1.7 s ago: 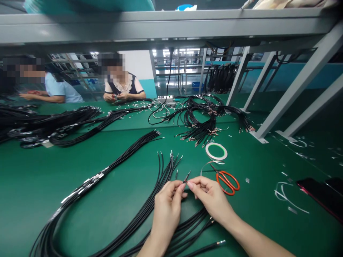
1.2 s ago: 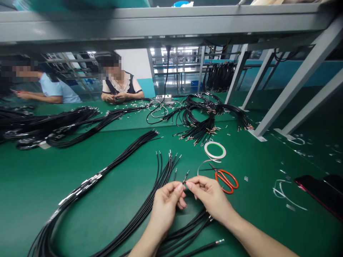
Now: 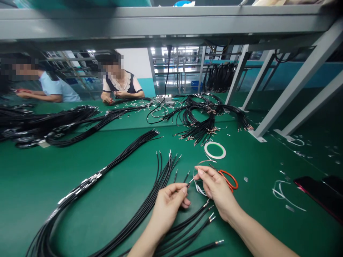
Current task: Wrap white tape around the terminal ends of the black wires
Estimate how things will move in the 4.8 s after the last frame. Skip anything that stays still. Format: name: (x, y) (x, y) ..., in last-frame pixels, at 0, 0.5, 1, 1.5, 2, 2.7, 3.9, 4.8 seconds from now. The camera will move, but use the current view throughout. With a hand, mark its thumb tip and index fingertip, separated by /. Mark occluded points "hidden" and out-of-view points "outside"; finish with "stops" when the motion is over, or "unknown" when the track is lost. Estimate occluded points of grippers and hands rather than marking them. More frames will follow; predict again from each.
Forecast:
white tape strip: (195, 178) (198, 174) (201, 175) (200, 174) (200, 172) (196, 175) stops
left hand: (190, 188)/(189, 188) (190, 190)/(189, 188) (190, 190)/(190, 189) (190, 191)/(190, 191) (189, 188)/(186, 187) (191, 190)/(188, 186) (188, 190)/(192, 180) (189, 188)/(186, 181)
right hand: (201, 169)/(196, 168) (195, 174)/(194, 168) (192, 179)/(198, 166) (192, 179)/(198, 163) (193, 179)/(197, 163) (190, 184)/(192, 168) (191, 181)/(195, 168) (192, 180)/(194, 167)

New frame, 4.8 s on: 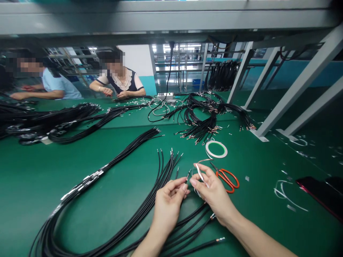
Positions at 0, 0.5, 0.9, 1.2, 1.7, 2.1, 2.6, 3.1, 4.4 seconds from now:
left hand: (191, 186)/(188, 179) (188, 189)/(192, 178) (188, 189)/(192, 178) (187, 188)/(192, 178) (187, 190)/(193, 179) (189, 189)/(192, 179) (189, 189)/(193, 179) (189, 186)/(187, 179) (192, 187)/(193, 190)
right hand: (194, 178)/(196, 165) (193, 179)/(198, 165) (193, 179)/(197, 166) (193, 179)/(196, 166) (192, 178)/(197, 166) (192, 179)/(198, 166) (193, 177)/(198, 167) (196, 173)/(199, 165) (199, 171)/(195, 165)

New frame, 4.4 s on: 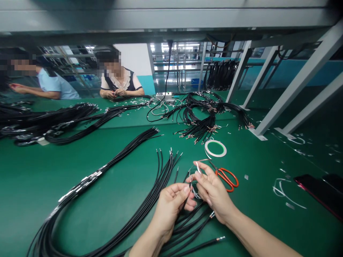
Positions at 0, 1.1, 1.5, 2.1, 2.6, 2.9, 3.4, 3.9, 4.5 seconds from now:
black wire with metal terminal: (190, 185) (191, 185) (202, 206) hidden hidden hidden hidden hidden hidden
white tape strip: (198, 170) (198, 170) (199, 176) (189, 187) (187, 186) (186, 187) (191, 195) (189, 184) (190, 191)
left hand: (192, 187)/(193, 190) (195, 189)/(190, 191) (202, 209)/(204, 212) (188, 186)/(180, 176) (184, 184)/(187, 185) (182, 184)/(186, 184) (185, 185)/(190, 187) (185, 185)/(188, 185) (182, 185)/(186, 186)
right hand: (198, 171)/(194, 165) (195, 174)/(194, 164) (202, 168)/(196, 163) (190, 186)/(183, 178) (189, 187)/(183, 177) (188, 187)/(189, 192) (191, 185)/(190, 192) (192, 186)/(189, 189) (193, 179)/(193, 186)

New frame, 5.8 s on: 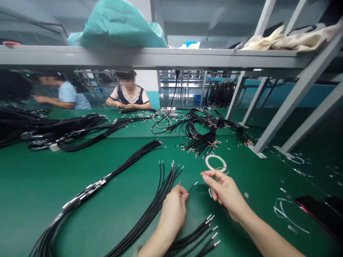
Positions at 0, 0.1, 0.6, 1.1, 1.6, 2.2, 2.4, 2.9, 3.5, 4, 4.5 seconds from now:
white tape strip: (210, 190) (207, 188) (192, 189) (193, 191) (196, 192) (196, 193) (195, 195) (197, 193) (196, 191) (194, 187) (194, 187)
left hand: (185, 195)/(188, 198) (186, 189)/(187, 196) (187, 190)/(185, 195) (190, 193)/(190, 198) (191, 195)/(191, 198) (189, 200)/(191, 201) (188, 198)/(191, 199) (188, 197)/(190, 181) (187, 194)/(191, 186) (188, 198)/(186, 187) (189, 200)/(193, 192)
right hand: (205, 173)/(203, 175) (203, 172)/(202, 175) (188, 179)/(191, 175) (192, 180)/(196, 176) (197, 181)/(199, 177) (194, 186)/(198, 180) (196, 184)/(197, 181) (204, 182)/(199, 185) (197, 188)/(195, 192) (193, 192)/(192, 199) (194, 191)/(193, 198)

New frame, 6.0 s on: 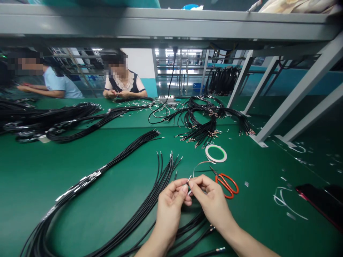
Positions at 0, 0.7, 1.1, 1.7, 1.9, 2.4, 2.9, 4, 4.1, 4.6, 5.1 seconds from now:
left hand: (191, 186)/(189, 182) (185, 180)/(186, 181) (182, 179)/(184, 182) (184, 182)/(184, 182) (186, 182)/(185, 182) (188, 182)/(187, 184) (189, 183)/(188, 185) (189, 184)/(191, 187) (188, 184)/(191, 188) (187, 182)/(190, 187) (190, 183)/(188, 187)
right hand: (191, 182)/(191, 190) (189, 183)/(185, 182) (189, 184)/(185, 184) (189, 185)/(189, 190) (189, 184)/(189, 189) (191, 184)/(189, 189) (190, 186)/(190, 193) (192, 182)/(191, 188) stops

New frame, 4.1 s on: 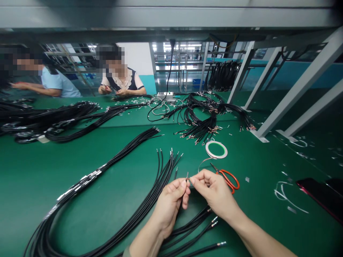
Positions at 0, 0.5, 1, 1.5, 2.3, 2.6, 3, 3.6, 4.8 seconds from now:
white tape strip: (192, 179) (193, 177) (192, 180) (191, 181) (196, 178) (201, 169) (195, 170) (191, 172) (196, 169)
right hand: (192, 179)/(191, 184) (191, 178)/(191, 184) (191, 178)/(191, 183) (191, 178)/(190, 182) (197, 168)/(196, 173) (201, 167)/(200, 162) (197, 172)/(198, 163) (194, 175)/(194, 166) (194, 174)/(200, 162)

